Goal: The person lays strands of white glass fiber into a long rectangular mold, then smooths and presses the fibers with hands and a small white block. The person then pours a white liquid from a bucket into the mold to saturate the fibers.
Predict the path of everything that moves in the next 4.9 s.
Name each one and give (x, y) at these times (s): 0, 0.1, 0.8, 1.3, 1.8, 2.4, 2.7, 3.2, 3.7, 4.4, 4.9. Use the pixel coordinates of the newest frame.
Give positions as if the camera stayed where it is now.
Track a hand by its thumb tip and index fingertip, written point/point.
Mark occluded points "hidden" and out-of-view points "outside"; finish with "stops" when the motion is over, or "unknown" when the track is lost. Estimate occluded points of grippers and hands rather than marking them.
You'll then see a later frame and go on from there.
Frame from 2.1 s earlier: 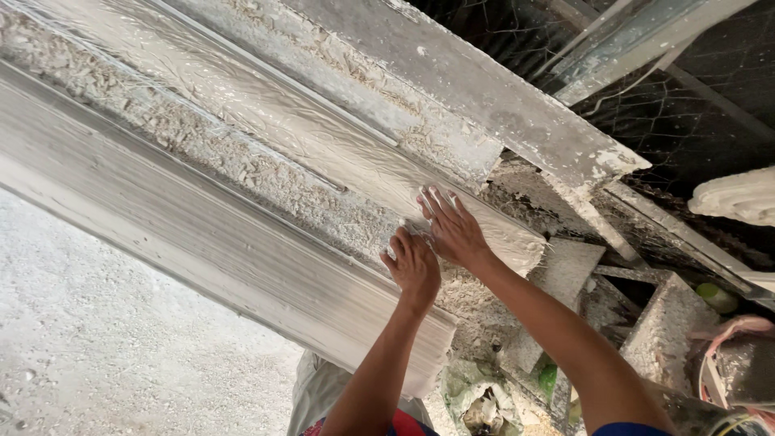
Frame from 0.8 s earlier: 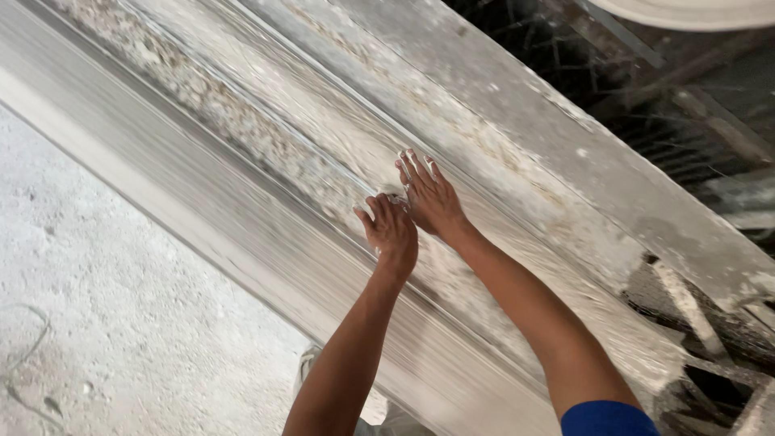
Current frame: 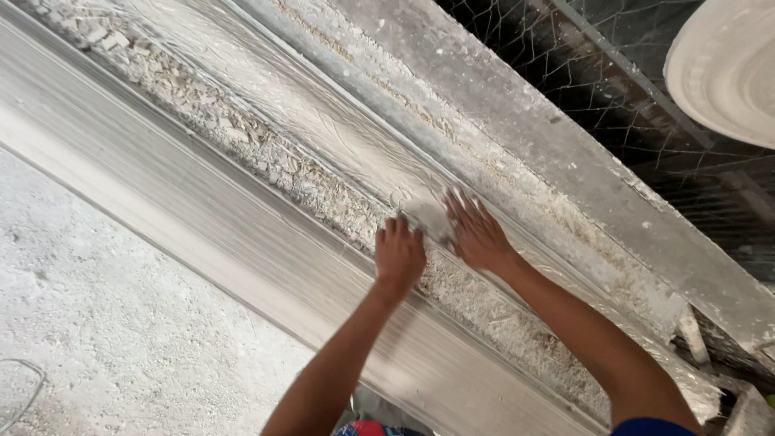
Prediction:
left hand: (417, 227)/(413, 223) (420, 238)/(415, 229) (295, 142)/(285, 120) (172, 59)/(164, 40) outside outside outside outside outside (202, 191)/(200, 173) (359, 303)/(354, 286)
right hand: (441, 235)/(444, 197) (452, 243)/(451, 208) (284, 113)/(280, 73) (160, 12)/outside outside outside outside outside outside (359, 124)/(379, 97) (481, 222)/(490, 198)

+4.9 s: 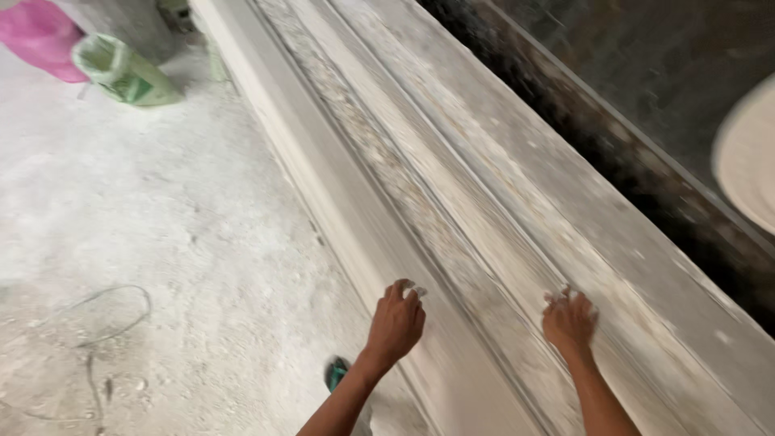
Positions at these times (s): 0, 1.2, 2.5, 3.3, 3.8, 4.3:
left hand: (420, 306)/(421, 293) outside (249, 191)/(249, 180) (218, 33)/(220, 28) (229, 28)/(233, 27) (241, 42)/(243, 44)
right hand: (545, 298)/(559, 282) outside (394, 138)/(401, 116) (305, 29)/(313, 18) (286, 8)/outside outside

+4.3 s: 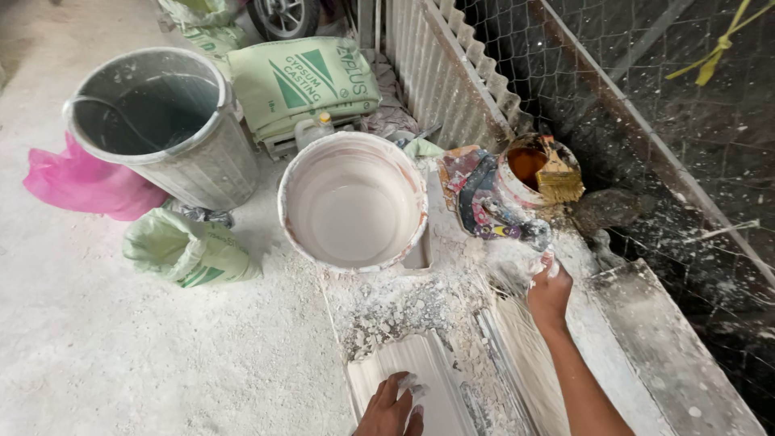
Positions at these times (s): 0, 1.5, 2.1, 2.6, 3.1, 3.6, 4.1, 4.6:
short gray-green string loop: hidden hidden hidden hidden hidden outside outside (510, 301)
left hand: (415, 411)/(413, 396) outside outside outside outside outside outside (513, 299)/(500, 296)
right hand: (541, 262)/(532, 260) outside unknown

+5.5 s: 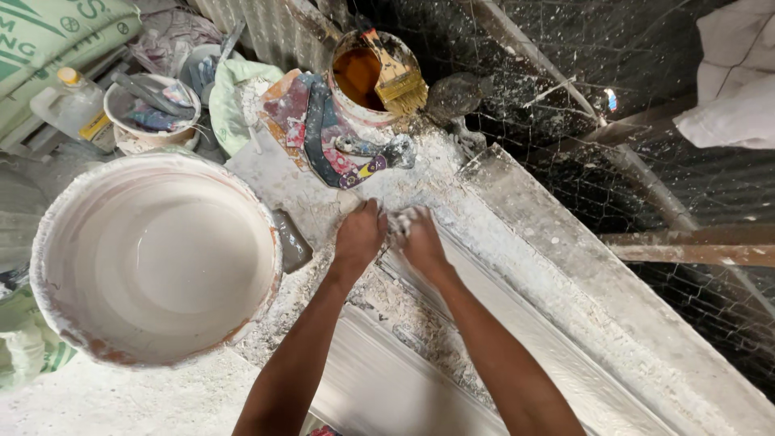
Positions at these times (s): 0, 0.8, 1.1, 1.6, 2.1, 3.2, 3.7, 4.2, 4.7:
short gray-green string loop: (394, 223) (414, 230) (416, 238) (429, 257) (459, 262) hidden hidden hidden hidden
left hand: (387, 211)/(378, 208) (376, 229)/(366, 220) (387, 261)/(390, 259) (412, 265)/(404, 246) (450, 299)/(453, 266) (427, 277)/(419, 251) (434, 274)/(428, 244) (359, 307)/(344, 304) (59, 314)/(84, 321)
right hand: (394, 225)/(396, 208) (413, 242)/(422, 239) (412, 243)/(426, 243) (428, 261)/(428, 256) (460, 266)/(458, 259) (435, 287)/(436, 262) (444, 305)/(460, 274) (431, 298)/(434, 285) (245, 253)/(222, 227)

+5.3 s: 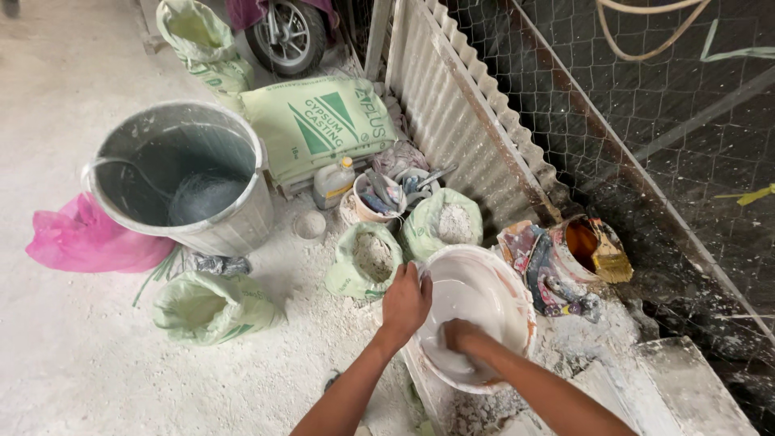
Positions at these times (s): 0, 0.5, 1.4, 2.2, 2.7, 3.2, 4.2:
left hand: (432, 271)/(419, 270) (427, 272)/(414, 274) (425, 278)/(414, 281) (427, 285)/(414, 290) (427, 287)/(416, 290) (428, 288)/(417, 292) (422, 280)/(400, 280)
right hand: (442, 347)/(439, 322) (440, 350)/(437, 333) (429, 343)/(431, 340) (459, 333)/(461, 334) (445, 330)/(450, 332) (436, 355)/(439, 365) (530, 329)/(532, 327)

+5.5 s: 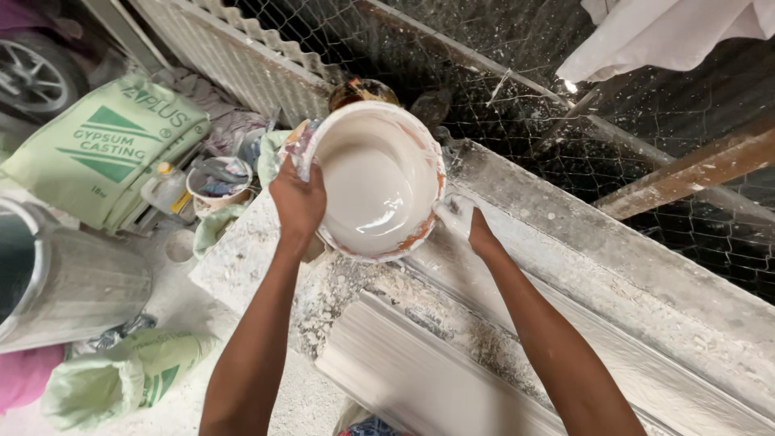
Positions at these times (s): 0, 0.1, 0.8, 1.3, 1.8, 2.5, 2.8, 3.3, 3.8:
plaster-coated orange bucket: (373, 182) (385, 180) (386, 181) (386, 183) (387, 182) (389, 187) (391, 189) (421, 197) (479, 225)
left hand: (315, 160)/(303, 152) (332, 160)/(321, 152) (343, 168)/(340, 164) (345, 171)/(343, 167) (345, 172)/(344, 174) (348, 175)/(345, 178) (354, 178)/(351, 182) (390, 187)/(382, 192) (450, 214)/(444, 216)
right hand: (429, 201)/(433, 211) (436, 201)/(439, 211) (427, 202)/(431, 214) (427, 203)/(430, 215) (428, 202)/(432, 214) (427, 206)/(429, 219) (430, 207)/(431, 220) (454, 216)/(455, 229) (504, 244)/(503, 256)

